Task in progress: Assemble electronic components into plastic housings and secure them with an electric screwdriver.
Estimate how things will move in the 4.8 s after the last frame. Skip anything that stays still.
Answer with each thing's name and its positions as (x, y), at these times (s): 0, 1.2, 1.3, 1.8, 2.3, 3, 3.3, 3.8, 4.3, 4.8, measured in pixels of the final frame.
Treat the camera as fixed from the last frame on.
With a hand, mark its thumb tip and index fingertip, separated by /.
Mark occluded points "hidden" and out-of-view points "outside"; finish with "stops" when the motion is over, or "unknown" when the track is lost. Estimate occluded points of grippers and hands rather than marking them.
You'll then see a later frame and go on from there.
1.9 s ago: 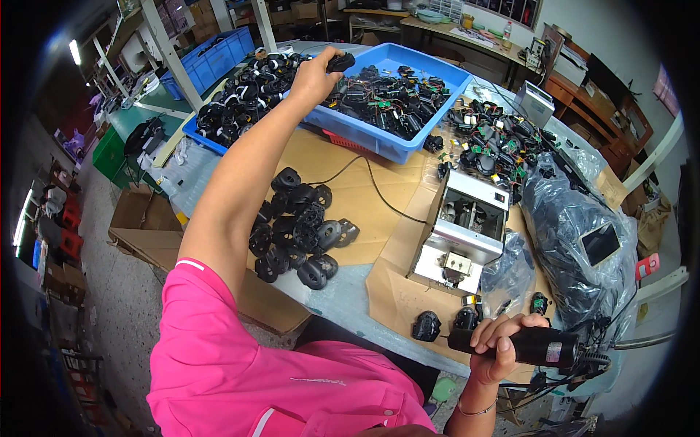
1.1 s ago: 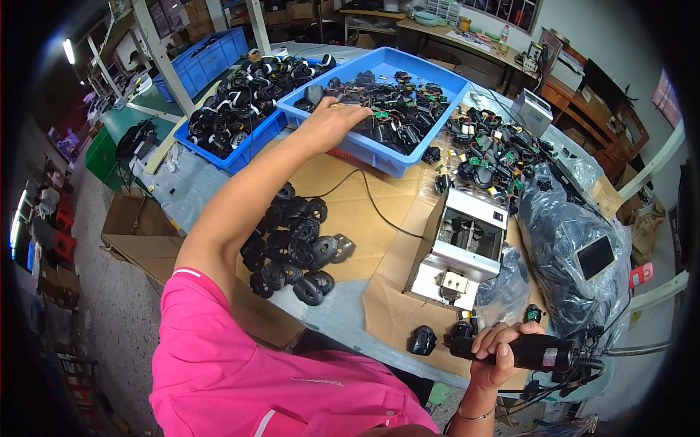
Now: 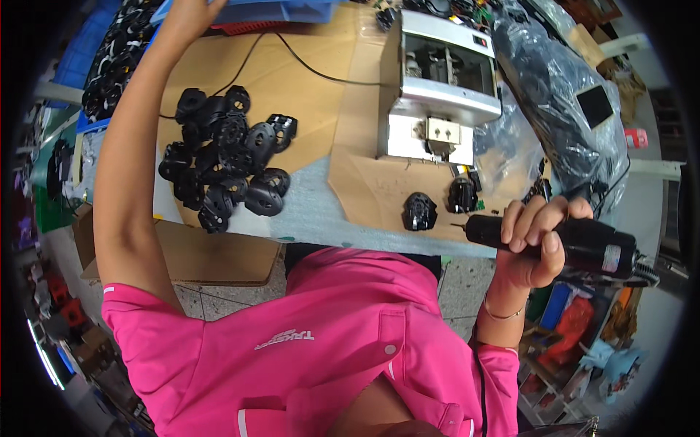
black electric screwdriver: (558, 241) (573, 255) (573, 255) (575, 268) (573, 293) (549, 278) (540, 262) (530, 259) (553, 250) (566, 257)
black module with wired green circuit board and battery: hidden hidden hidden outside hidden (355, 225) (386, 237) (395, 237) stops
left hand: outside (250, 6)/outside outside outside unknown
right hand: (556, 238)/(580, 194) (554, 229)/(573, 198) (555, 228)/(571, 197) (554, 235)/(572, 202) (552, 256)/(575, 222) (549, 271)/(576, 232) (543, 258)/(569, 222) (537, 251)/(562, 218) (564, 256)/(585, 210) (555, 252)/(584, 216)

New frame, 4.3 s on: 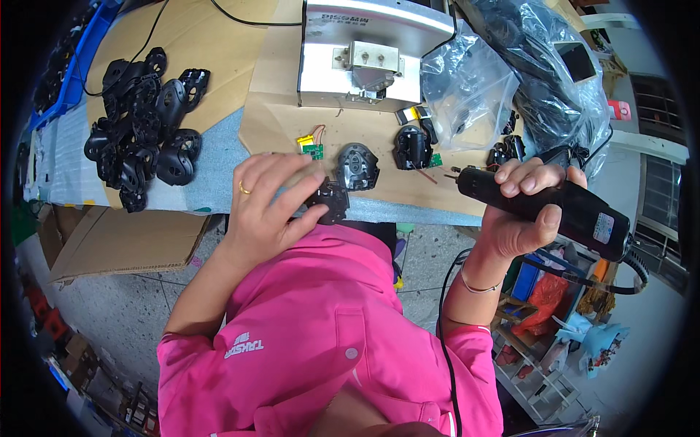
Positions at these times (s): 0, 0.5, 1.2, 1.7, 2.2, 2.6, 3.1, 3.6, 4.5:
black electric screwdriver: (547, 205) (557, 219) (575, 211) stops
black module with wired green circuit board and battery: (329, 201) (328, 201) (329, 198) (342, 201) (410, 203) (399, 196) (399, 199) (387, 198) (385, 199)
black oval housing shell: (358, 167) (358, 167) (358, 167) (358, 167) (358, 167) (372, 159) (359, 161) (354, 167) (355, 168)
left hand: (318, 209)/(321, 177) (313, 170)/(319, 140) (314, 168)/(310, 153) (329, 184)/(322, 161) (349, 197)/(349, 159) (350, 189)/(357, 148) (348, 198)/(349, 183) (343, 200)/(345, 177) (343, 204)/(343, 182)
right hand: (554, 217)/(577, 160) (540, 213)/(571, 173) (439, 221)/(445, 204) (360, 163)/(356, 135) (436, 180)/(432, 160) (396, 162)/(394, 133) (400, 158)/(399, 133) (376, 162)/(373, 140) (372, 163)/(376, 142)

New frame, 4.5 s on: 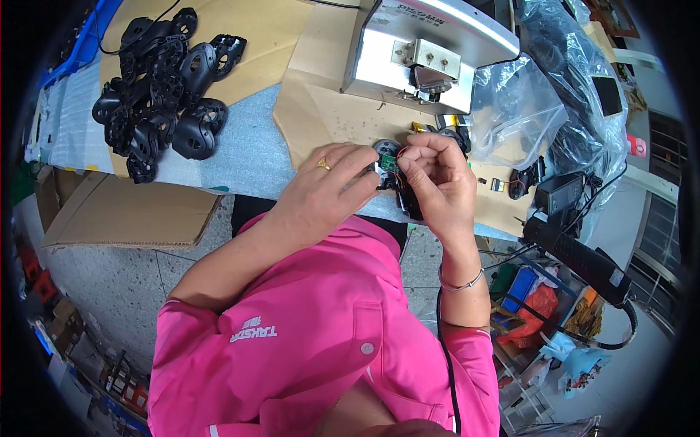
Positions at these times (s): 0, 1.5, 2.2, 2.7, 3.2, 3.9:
black module with wired green circuit board and battery: (410, 199) (400, 196) (398, 190) (401, 193) (399, 198) (407, 200)
left hand: (368, 198)/(373, 177) (373, 195)/(386, 163) (371, 195)/(372, 171) stops
right hand: (403, 161)/(410, 140) (401, 158)/(407, 141) (393, 179)/(395, 161) (400, 174)/(409, 175) (402, 168)/(400, 150) (413, 178)/(407, 159)

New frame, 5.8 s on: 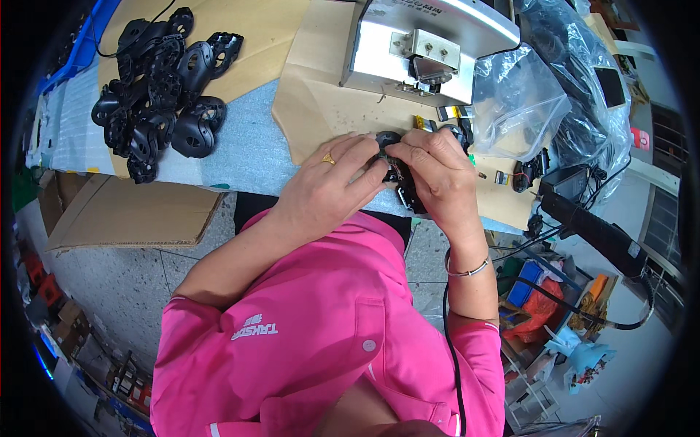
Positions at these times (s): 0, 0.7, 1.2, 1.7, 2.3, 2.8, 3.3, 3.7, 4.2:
left hand: (376, 187)/(379, 164) (376, 189)/(386, 161) (375, 188)/(387, 158) (377, 189)/(388, 159) (374, 188)/(390, 155) (375, 186)/(390, 153) (376, 185)/(385, 156) stops
right hand: (406, 163)/(398, 149) (407, 161)/(402, 144) (404, 162)/(398, 147) (409, 164)/(399, 144) (439, 166)/(433, 151) (420, 181)/(414, 164) (414, 188)/(406, 165) (425, 177)/(418, 151) (554, 266)/(570, 270)

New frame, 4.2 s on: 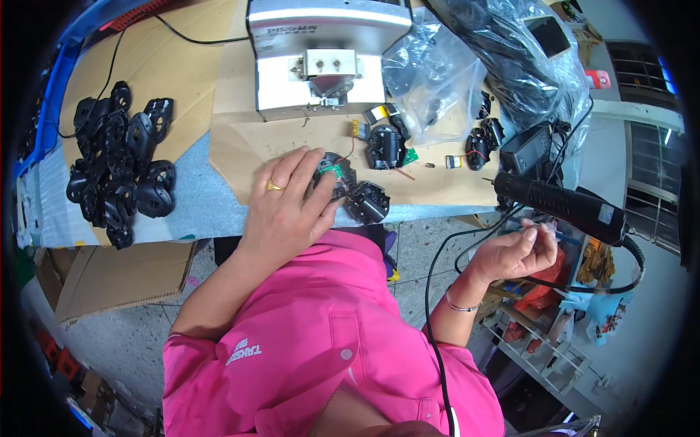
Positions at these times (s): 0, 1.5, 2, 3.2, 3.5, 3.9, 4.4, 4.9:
black electric screwdriver: (563, 204) (461, 167) (449, 166) (421, 178) (423, 181) (515, 140) (478, 84) (494, 91)
black oval housing shell: (334, 175) (344, 175) (340, 176) (344, 170) (341, 171) (348, 176) stops
left hand: (326, 204)/(329, 175) (336, 205)/(332, 176) (336, 205)/(330, 175) (342, 206)/(336, 177) stops
right hand: (532, 234)/(550, 233) (416, 166)/(474, 87) (390, 167)/(448, 85) (371, 169)/(426, 120) (372, 181)/(439, 117) (512, 133)/(568, 38) (424, 49)/outside (444, 64)/outside

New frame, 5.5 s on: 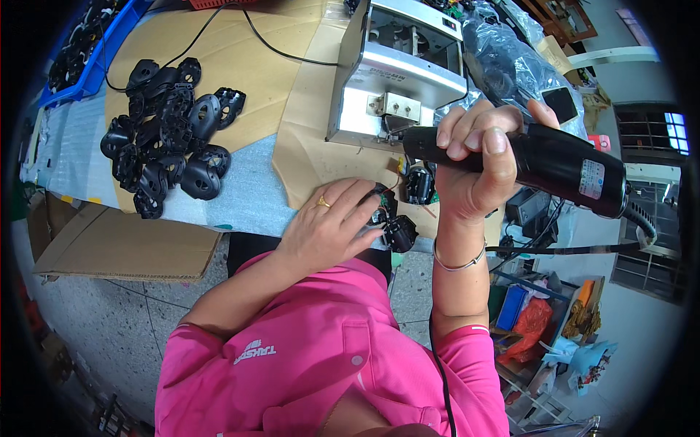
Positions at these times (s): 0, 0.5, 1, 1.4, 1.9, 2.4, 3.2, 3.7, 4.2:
black electric screwdriver: (523, 160) (504, 195) (498, 207) (494, 213) (488, 217) (471, 204) (457, 202) (449, 220) (517, 231)
left hand: (374, 232)/(375, 200) (367, 201)/(366, 181) (369, 209)/(368, 199) (367, 214)/(367, 204) (371, 224)/(373, 208) (372, 232)/(367, 195) (375, 228)/(371, 192) stops
right hand: (495, 133)/(541, 94) (508, 185)/(539, 127) (497, 200)/(532, 138) (480, 205)/(522, 146) (465, 214)/(511, 155) (437, 192)/(475, 147) (418, 197)/(459, 146) (399, 212)/(444, 185) (510, 220)/(546, 180)

